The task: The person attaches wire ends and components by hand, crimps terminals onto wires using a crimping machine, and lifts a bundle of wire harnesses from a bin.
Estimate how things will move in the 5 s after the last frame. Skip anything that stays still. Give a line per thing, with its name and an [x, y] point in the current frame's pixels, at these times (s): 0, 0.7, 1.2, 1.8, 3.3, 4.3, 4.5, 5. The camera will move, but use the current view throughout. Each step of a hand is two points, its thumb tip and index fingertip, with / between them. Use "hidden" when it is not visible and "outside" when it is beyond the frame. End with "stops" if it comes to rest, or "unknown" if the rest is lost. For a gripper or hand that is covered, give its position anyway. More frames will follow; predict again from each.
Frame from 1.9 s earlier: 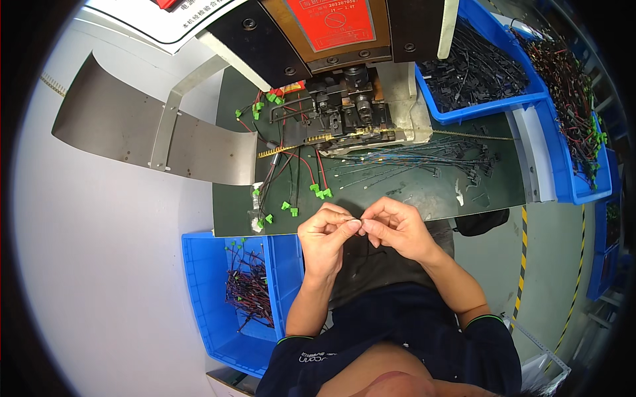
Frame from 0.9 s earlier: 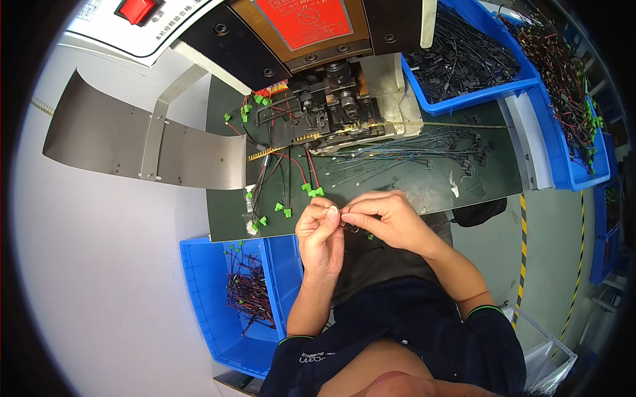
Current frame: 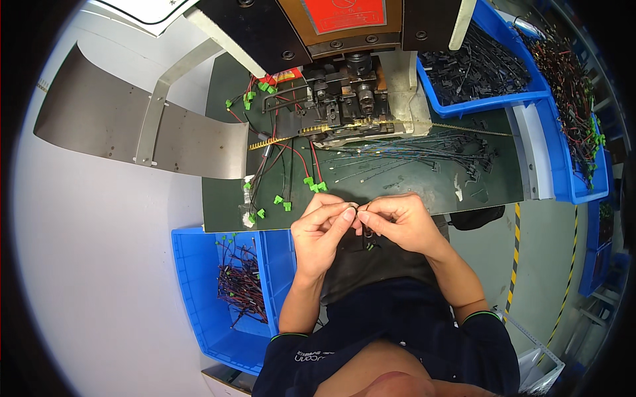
red-black wire harness with green plugs: [367, 230] [380, 211] [373, 193] [372, 191] hidden hidden hidden hidden
red-black wire harness with green plugs: [262, 167] [262, 167] [271, 152] [270, 159] [233, 269] [347, 248] [359, 227] [348, 223]
thin black lead wire: [365, 215] [378, 195] [372, 174] [372, 174] hidden hidden hidden hidden
thin black lead wire: hidden hidden hidden hidden hidden [378, 174] [374, 208] [365, 221]
left hand: [351, 215]/[353, 205] [302, 189]/[301, 182] [289, 174]/[285, 159] [282, 176]/[282, 165] [222, 269]/[221, 261] [326, 226]/[332, 221] [332, 212]/[334, 203] [330, 207]/[331, 199]
right hand: [362, 217]/[358, 221] [377, 174]/[375, 183] [375, 137]/[376, 148] [376, 134]/[372, 144] [402, 171]/[404, 167] [397, 185]/[400, 181] [387, 219]/[386, 219] [377, 230]/[376, 228]

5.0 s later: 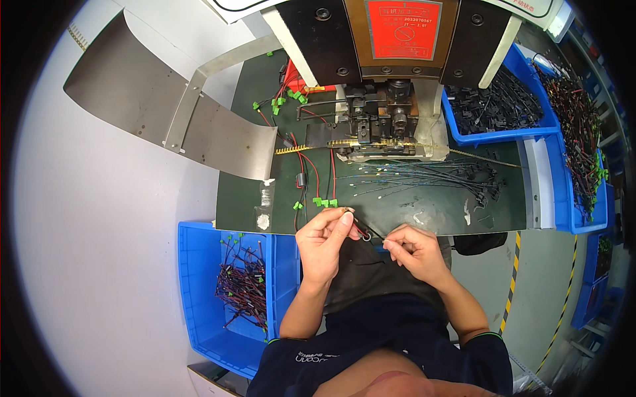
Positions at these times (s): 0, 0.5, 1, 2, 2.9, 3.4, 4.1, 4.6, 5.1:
red-black wire harness with green plugs: [365, 234] [373, 237] [379, 237] [382, 237] [399, 217] [397, 206] [423, 230] [608, 183] hidden
red-black wire harness with green plugs: [300, 181] [300, 181] [300, 181] [300, 181] [301, 186] [288, 194] [298, 212] hidden hidden
thin black lead wire: [378, 235] [373, 228] [377, 225] [386, 223] [397, 201] [397, 189] [426, 214] hidden hidden
left hand: [347, 218]/[350, 211] [368, 227]/[368, 222] [369, 224]/[370, 219] unknown
right hand: [388, 245]/[388, 243] [377, 231]/[376, 226] [380, 221]/[375, 219] [386, 226]/[381, 228] [396, 170]/[388, 171] [397, 155]/[388, 159] [430, 194]/[419, 199] [592, 167]/[596, 165] [430, 183]/[430, 177]

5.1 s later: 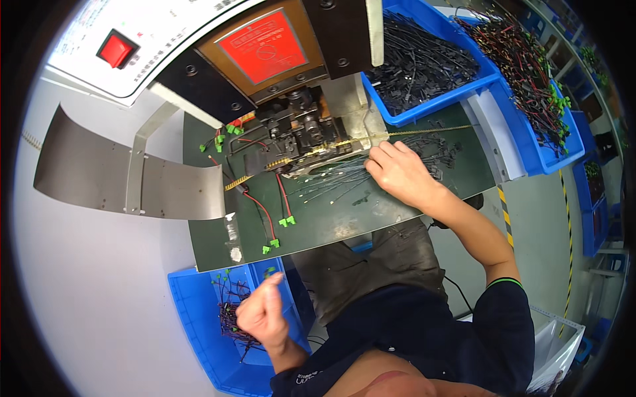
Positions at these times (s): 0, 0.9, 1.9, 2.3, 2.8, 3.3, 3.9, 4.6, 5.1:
red-black wire harness with green plugs: hidden [346, 237] [343, 251] [344, 250] [343, 252] [332, 238] [338, 243] [333, 243] [330, 241]
thin black lead wire: hidden [396, 152] [352, 223] [351, 229] [353, 232] [355, 227] [357, 222] [338, 240] [330, 234]
left hand: [269, 285]/[271, 273] [321, 235]/[316, 223] [326, 238]/[321, 228] [322, 237]/[316, 226] [327, 237]/[323, 229] [326, 232]/[322, 229] [323, 228]/[319, 219] [310, 229]/[308, 221] [310, 230]/[309, 222]
right hand: [379, 173]/[377, 167] [412, 131]/[410, 123] [339, 237]/[337, 235] [335, 239]/[333, 236] [337, 239]/[333, 237] [337, 232]/[336, 227] [335, 233]/[335, 227] [342, 234]/[339, 232] [339, 237]/[337, 235]

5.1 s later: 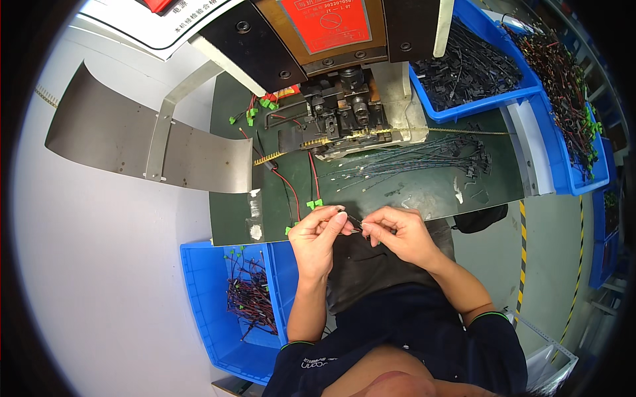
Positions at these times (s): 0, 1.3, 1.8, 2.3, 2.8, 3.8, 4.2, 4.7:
red-black wire harness with green plugs: [361, 229] [364, 232] [360, 233] [365, 232] [372, 236] [384, 211] [380, 196] [378, 195]
red-black wire harness with green plugs: [269, 167] [269, 167] [269, 167] [269, 167] [269, 167] [284, 175] [290, 177] [284, 188]
red-black wire harness with green plugs: [314, 175] [314, 175] [314, 175] [314, 175] [314, 175] [314, 175] [304, 174] [302, 180]
thin black lead wire: [359, 222] [362, 228] [361, 212] [358, 216] [367, 216] [384, 194] [379, 178] [376, 178]
left hand: [340, 216]/[339, 207] [341, 218]/[340, 211] [348, 217]/[346, 215] [345, 217]/[345, 213] [355, 216]/[357, 208] [311, 179]/[295, 162] [301, 205]/[298, 193] [290, 197]/[284, 183]
right hand: [368, 227]/[366, 224] [367, 227]/[365, 225] [363, 215]/[360, 212] [359, 218]/[356, 219] [365, 217]/[361, 226] [378, 165]/[369, 172] [373, 144]/[364, 149] [371, 142]/[363, 149]

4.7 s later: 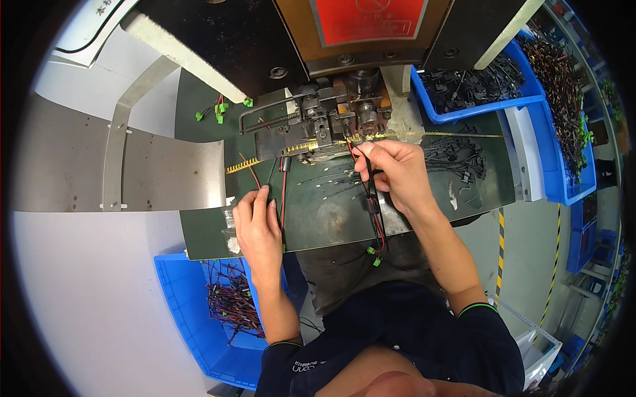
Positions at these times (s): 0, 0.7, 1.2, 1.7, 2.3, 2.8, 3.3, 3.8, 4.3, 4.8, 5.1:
red-black wire harness with green plugs: [264, 196] [232, 221] [236, 211] [223, 206] [216, 203] [223, 204] [243, 285] [331, 293] [345, 253] [344, 258] [337, 248]
thin black lead wire: hidden hidden hidden hidden hidden hidden hidden hidden [535, 132] [520, 127] [544, 139]
left hand: [270, 204]/[263, 188] [232, 230]/[222, 216] [240, 209]/[236, 205] [228, 203]/[221, 199] [223, 202]/[215, 198] [227, 203]/[221, 198] [232, 269]/[229, 260] [317, 280]/[314, 277] [331, 222]/[329, 217] [333, 220]/[332, 211] [335, 223]/[340, 221]
right hand: [366, 145]/[356, 152] [601, 203]/[593, 213] [605, 182]/[607, 165] [514, 256]/[518, 252] [487, 256]/[487, 251] [472, 260]/[471, 255] [432, 232]/[433, 227] [415, 170]/[414, 165] [538, 128]/[535, 119] [536, 110]/[529, 105] [542, 146]/[532, 141]

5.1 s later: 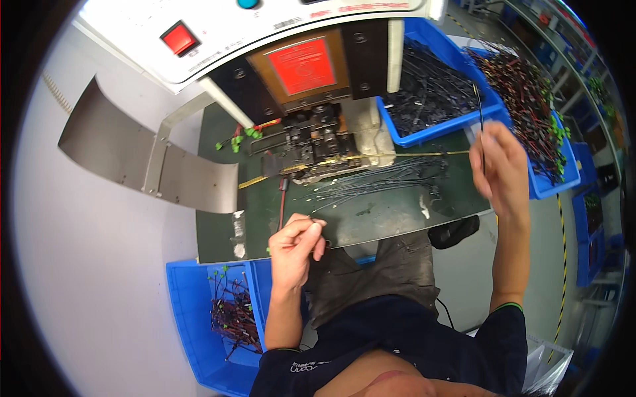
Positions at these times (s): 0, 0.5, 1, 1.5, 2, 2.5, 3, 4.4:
red-black wire harness with green plugs: [313, 238] [345, 244] stops
thin black lead wire: [482, 134] [340, 231] [365, 224] [371, 229] [374, 228] [373, 231] [373, 228] [345, 234]
left hand: [317, 227]/[322, 226] [325, 222]/[331, 220] [336, 228]/[335, 221] [337, 227]/[339, 220] [336, 224]/[339, 217] [339, 225]/[342, 217] [339, 226]/[339, 221] [329, 226]/[330, 218]
right hand: [479, 140]/[472, 139] [348, 237]/[345, 232] [344, 231]/[342, 230] [344, 234]/[343, 235] [346, 230]/[345, 230] [346, 236]/[345, 236] [346, 233]/[347, 235] [351, 239]/[350, 241]

